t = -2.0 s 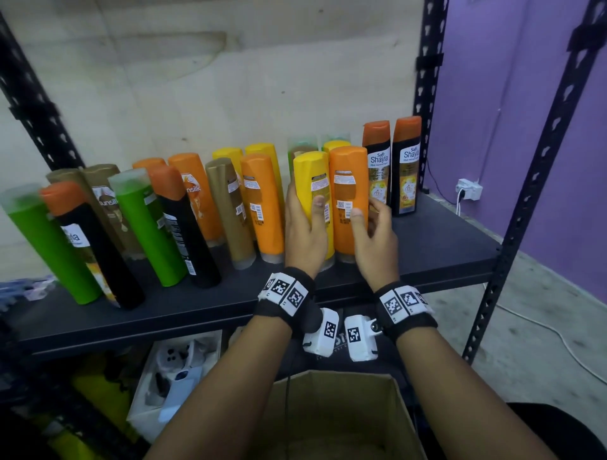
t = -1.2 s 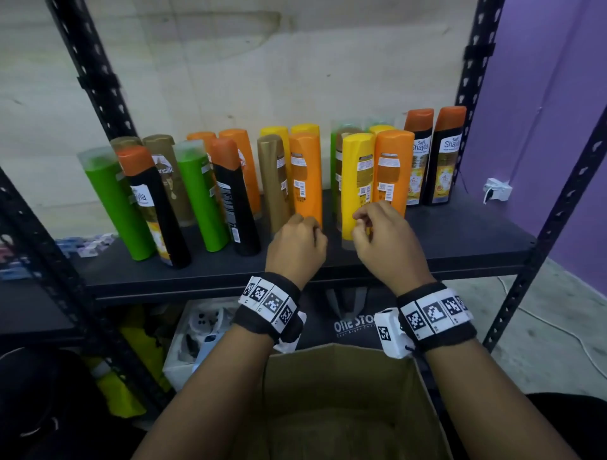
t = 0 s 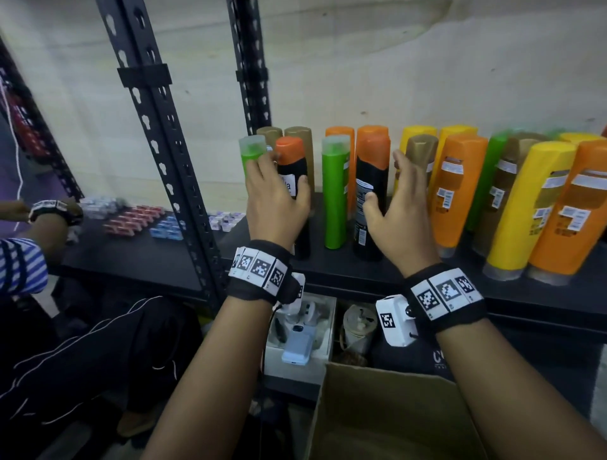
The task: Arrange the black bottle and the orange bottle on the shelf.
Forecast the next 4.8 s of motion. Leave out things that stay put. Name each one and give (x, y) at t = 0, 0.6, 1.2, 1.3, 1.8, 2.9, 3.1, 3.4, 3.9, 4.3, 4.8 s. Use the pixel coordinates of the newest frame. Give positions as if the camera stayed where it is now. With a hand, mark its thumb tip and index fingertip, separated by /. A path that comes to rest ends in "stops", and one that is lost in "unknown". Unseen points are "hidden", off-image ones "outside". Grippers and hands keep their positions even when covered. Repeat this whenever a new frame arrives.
black shampoo bottle with orange cap: (294, 194) (295, 194) (315, 197) (326, 197) (448, 192) outside outside outside outside outside outside
black shampoo bottle with orange cap: (370, 194) (370, 194) (387, 200) (401, 199) (557, 207) outside outside outside outside outside outside
left hand: (302, 180)/(279, 163) (313, 201)/(282, 177) (333, 208)/(311, 181) (346, 207)/(321, 178) (477, 204)/(446, 160) outside outside outside outside outside outside
right hand: (373, 193)/(397, 154) (359, 197)/(377, 183) (380, 194)/(393, 177) (396, 192)/(408, 172) (554, 194)/(566, 168) outside outside outside outside outside outside

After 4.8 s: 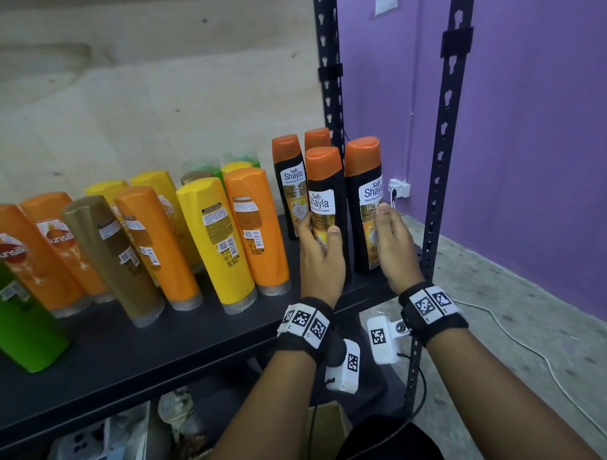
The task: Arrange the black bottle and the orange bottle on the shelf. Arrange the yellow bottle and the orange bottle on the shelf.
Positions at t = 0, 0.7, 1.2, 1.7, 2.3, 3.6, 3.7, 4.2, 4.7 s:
black shampoo bottle with orange cap: (329, 212) (330, 214) (329, 217) (324, 213) (304, 191) (299, 186) (300, 186) (300, 193) (300, 193)
black shampoo bottle with orange cap: (366, 204) (367, 203) (366, 204) (362, 201) (336, 184) (330, 179) (330, 178) (331, 185) (331, 185)
left hand: (333, 226)/(315, 211) (349, 229)/(316, 221) (347, 244)/(309, 214) (337, 238)/(303, 216) (319, 223)/(287, 203) (321, 218)/(277, 193) (322, 222)/(274, 196) (319, 237)/(312, 251) (258, 251)/(249, 269)
right hand: (383, 205)/(367, 218) (385, 207)/(367, 213) (357, 230)/(370, 199) (351, 241)/(369, 196) (327, 217)/(348, 188) (325, 219)/(346, 186) (325, 221)/(347, 192) (346, 232)/(359, 237) (294, 252)/(311, 260)

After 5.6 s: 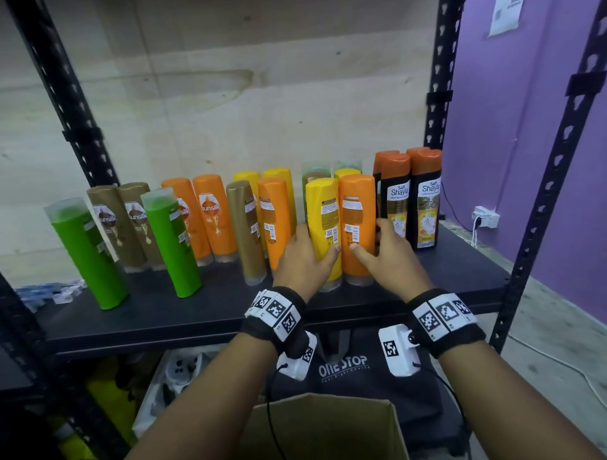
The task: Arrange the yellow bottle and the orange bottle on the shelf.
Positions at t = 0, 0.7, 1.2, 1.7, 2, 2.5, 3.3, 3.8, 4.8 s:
yellow bottle: (324, 232) (274, 222) (261, 227) (274, 219) (276, 218) (273, 217) (365, 228) (410, 229) (421, 216)
orange bottle: (358, 229) (327, 238) (304, 237) stops
yellow bottle: (346, 173) (346, 173) (346, 173) (348, 213) (349, 215) (349, 216) (409, 226) (451, 226) (461, 218)
left hand: (338, 243)/(316, 228) (284, 234)/(264, 219) (271, 237)/(250, 224) (283, 230)/(261, 214) (286, 230)/(265, 213) (285, 230)/(263, 214) (374, 240)/(350, 220) (420, 241)/(396, 224) (432, 230)/(405, 210)
right hand: (351, 243)/(367, 224) (324, 252)/(340, 232) (300, 252)/(316, 230) (342, 237)/(361, 214) (342, 234)/(366, 211) (345, 238)/(361, 219) (403, 248)/(418, 227) (445, 248)/(460, 228) (464, 250)/(485, 225)

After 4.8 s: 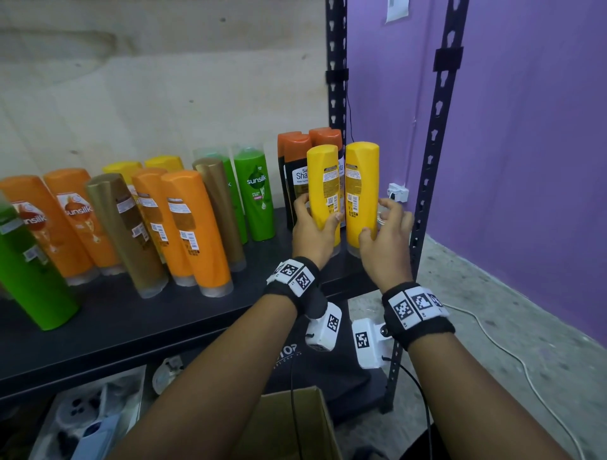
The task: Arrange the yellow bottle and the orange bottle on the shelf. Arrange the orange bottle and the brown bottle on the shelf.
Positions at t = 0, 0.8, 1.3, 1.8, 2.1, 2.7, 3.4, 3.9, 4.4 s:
orange bottle: (198, 233) (198, 233) (198, 233) (196, 231) (191, 235) (160, 241) (161, 234) stops
brown bottle: (222, 213) (222, 213) (222, 213) (221, 212) (221, 213) (220, 221) (207, 233) (105, 268) (90, 265)
left hand: (336, 212)/(311, 194) (260, 247)/(262, 254) (193, 261)/(193, 272) (218, 256)/(183, 236) (214, 262)/(179, 240) (186, 266)/(152, 244) (153, 287)/(149, 278) (108, 324)/(104, 302) (95, 330)/(91, 306)
right hand: (367, 228)/(382, 203) (286, 243)/(287, 247) (244, 247)/(246, 251) (225, 253)/(241, 217) (227, 249)/(239, 223) (218, 250)/(240, 217) (209, 264)/(226, 231) (120, 304)/(132, 263) (104, 297)/(125, 259)

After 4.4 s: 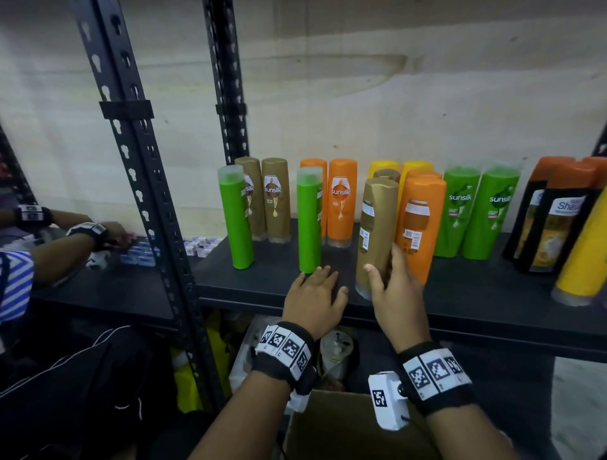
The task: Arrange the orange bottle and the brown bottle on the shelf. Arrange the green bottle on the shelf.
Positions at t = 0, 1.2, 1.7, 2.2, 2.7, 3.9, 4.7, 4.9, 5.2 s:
green shampoo bottle: (236, 217) (236, 217) (235, 212) (235, 217) (251, 226) (413, 247) (468, 243) stops
green shampoo bottle: (309, 220) (309, 220) (308, 218) (310, 218) (317, 229) (480, 262) (527, 250) (520, 245) (523, 246)
left hand: (343, 286)/(335, 267) (308, 250)/(305, 255) (250, 212)/(217, 188) (251, 212)/(228, 209) (265, 217)/(253, 220) (445, 240)/(426, 229) (505, 238)/(485, 226) (505, 238)/(487, 227) (501, 241)/(484, 228)
right hand: (370, 265)/(387, 240) (345, 245)/(350, 251) (297, 220)/(327, 188) (292, 221)/(321, 195) (299, 234)/(326, 205) (500, 262)/(505, 232) (532, 255)/(552, 225) (530, 250)/(539, 225) (550, 254)/(540, 240)

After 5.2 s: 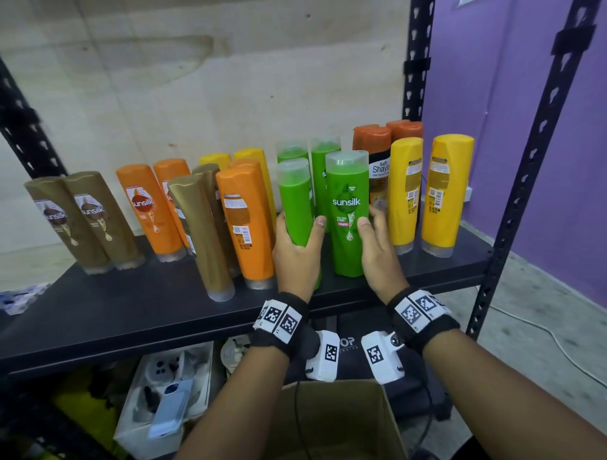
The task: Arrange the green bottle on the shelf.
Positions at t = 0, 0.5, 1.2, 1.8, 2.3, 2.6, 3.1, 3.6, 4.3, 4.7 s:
green shampoo bottle: (300, 222) (299, 224) (305, 225) (308, 224) (308, 225) (308, 224) (304, 214) (300, 199) stops
green shampoo bottle: (349, 213) (349, 215) (348, 215) (349, 216) (349, 217) (349, 217) (342, 210) (334, 194) (332, 191) (332, 190)
left hand: (318, 217)/(303, 207) (320, 217)/(304, 209) (309, 236)/(298, 224) (334, 238)/(313, 232) (324, 237)/(294, 219) (327, 228)/(294, 202) (319, 219)/(289, 190) (313, 205)/(283, 179) (310, 203)/(281, 176) (312, 205)/(277, 174)
right hand: (361, 218)/(356, 206) (367, 218)/(353, 213) (366, 222)/(351, 222) (367, 220)/(355, 229) (349, 216)/(367, 187) (337, 222)/(371, 169) (328, 217)/(358, 182) (322, 197)/(346, 167) (322, 195)/(344, 164) (321, 202)/(343, 168)

